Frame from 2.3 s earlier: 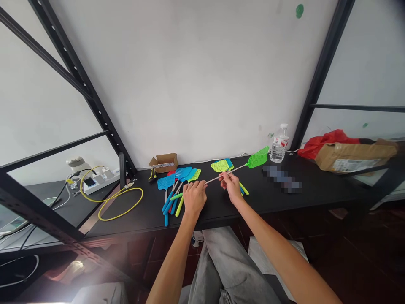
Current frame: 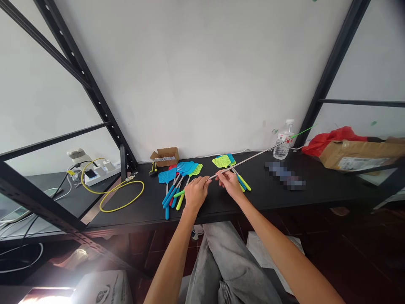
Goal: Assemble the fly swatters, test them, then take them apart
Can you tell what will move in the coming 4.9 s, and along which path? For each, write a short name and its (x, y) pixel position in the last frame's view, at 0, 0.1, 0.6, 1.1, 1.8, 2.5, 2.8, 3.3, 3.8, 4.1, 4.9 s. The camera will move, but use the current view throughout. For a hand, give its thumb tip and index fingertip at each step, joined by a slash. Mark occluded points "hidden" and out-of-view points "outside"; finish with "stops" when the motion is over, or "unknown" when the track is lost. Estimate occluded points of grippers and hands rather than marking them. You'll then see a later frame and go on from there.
green telescopic fly swatter: (246, 160) (246, 160) (250, 160) (251, 160) (249, 162) (246, 164) (243, 165) (239, 168) (236, 169) (235, 168) (229, 173)
right hand: (220, 172)/(217, 174) (220, 172)/(217, 174) (235, 165)/(230, 168) (233, 165)/(229, 169) (213, 180)/(209, 180) (228, 167)/(222, 174) (225, 169)/(220, 175) (213, 177)/(208, 183) (239, 166)/(231, 170) (235, 166)/(230, 172) (214, 180)/(210, 184)

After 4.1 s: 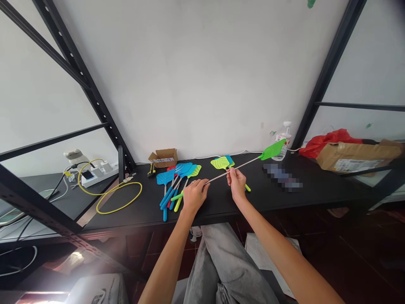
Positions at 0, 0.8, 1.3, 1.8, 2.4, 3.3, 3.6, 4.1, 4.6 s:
green telescopic fly swatter: (233, 170) (228, 174) (231, 169) (238, 171) (229, 170) (225, 169) (220, 172) (222, 156) (226, 177)
right hand: (233, 167)/(228, 173) (212, 181)/(209, 185) (228, 168)/(221, 172) (243, 166)/(235, 171) (222, 172)/(214, 176) (238, 163)/(240, 177) (226, 170)/(228, 183) (219, 161)/(218, 168) (222, 176)/(227, 178)

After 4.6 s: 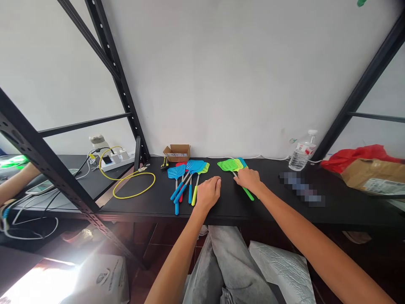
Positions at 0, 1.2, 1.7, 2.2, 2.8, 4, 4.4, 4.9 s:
yellow-green telescopic fly swatter: (197, 181) (218, 175) (222, 171) (227, 169) (252, 164) (248, 168) (254, 167) (256, 170)
right hand: (235, 178)/(240, 180) (221, 168)/(218, 171) (225, 167)/(222, 169) (233, 160)/(231, 164) (278, 145)/(275, 149) (256, 162)/(251, 165) (278, 156)/(274, 160) (254, 167)/(249, 170)

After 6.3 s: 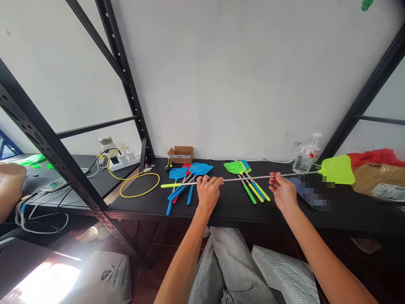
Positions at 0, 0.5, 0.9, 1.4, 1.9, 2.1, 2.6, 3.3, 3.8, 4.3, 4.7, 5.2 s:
yellow-green telescopic fly swatter: (261, 177) (311, 184) (319, 184) (318, 182) (277, 167) (263, 167) (257, 162) (234, 136) (229, 139) (224, 144) (224, 144) (216, 160)
left hand: (220, 182)/(222, 181) (213, 179)/(216, 178) (215, 179)/(213, 182) (216, 182)/(213, 188) (219, 183)/(215, 192) (218, 183)/(214, 191) (218, 182)/(214, 191) (221, 185)/(215, 196) stops
right hand: (275, 173)/(271, 175) (341, 182)/(334, 182) (346, 181)/(338, 183) (329, 175)/(317, 182) (257, 172)/(250, 177) (240, 175)/(234, 179) (267, 149)/(261, 150) (245, 93)/(236, 107) (239, 95)/(230, 114) (234, 101)/(226, 122) (231, 106)/(221, 121) (219, 142)/(210, 154)

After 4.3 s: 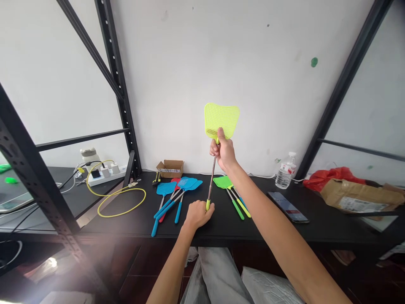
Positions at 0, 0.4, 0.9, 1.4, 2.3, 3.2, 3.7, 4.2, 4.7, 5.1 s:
yellow-green telescopic fly swatter: (215, 160) (216, 160) (209, 176) (210, 181) (214, 181) (227, 192) (231, 186) stops
blue telescopic fly swatter: (177, 196) (177, 196) (177, 196) (177, 196) (177, 196) (177, 196) (179, 197) (190, 203) (201, 194) (211, 197)
left hand: (212, 203)/(206, 214) (212, 203)/(206, 215) (210, 203)/(205, 213) (210, 203)/(206, 212) (212, 205)/(206, 210) (212, 205)/(207, 213) (197, 200)/(193, 195) (195, 199)/(199, 195) (204, 196)/(208, 188) (212, 199)/(213, 195)
right hand: (224, 126)/(217, 142) (221, 129)/(212, 141) (210, 159)/(201, 171) (208, 166)/(199, 178) (207, 196)/(204, 194) (227, 192)/(228, 192) (210, 201)/(212, 192) (211, 200)/(210, 195) (212, 198)/(209, 194) (219, 191)/(216, 192)

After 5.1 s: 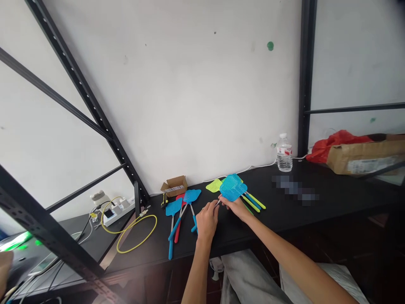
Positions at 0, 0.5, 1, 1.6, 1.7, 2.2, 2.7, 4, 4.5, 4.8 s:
blue telescopic fly swatter: (219, 203) (220, 200) (223, 196) (227, 196) (227, 195) (229, 193) (232, 192) (232, 192) (234, 189) (237, 188)
left hand: (217, 206)/(218, 201) (214, 205)/(216, 204) (211, 205)/(213, 205) (215, 205)/(216, 204) (213, 205)/(214, 204) (210, 205)/(212, 206) (218, 206)/(218, 204) (218, 207)/(219, 203) (211, 205)/(213, 203) (208, 205)/(210, 203)
right hand: (221, 196)/(220, 198) (222, 195)/(221, 197) (230, 189)/(228, 190) (224, 194)/(220, 200) (225, 192)/(221, 198) (231, 188)/(227, 193) (220, 199)/(221, 206) (221, 200)/(220, 203) (227, 191)/(224, 196) (232, 188)/(229, 192)

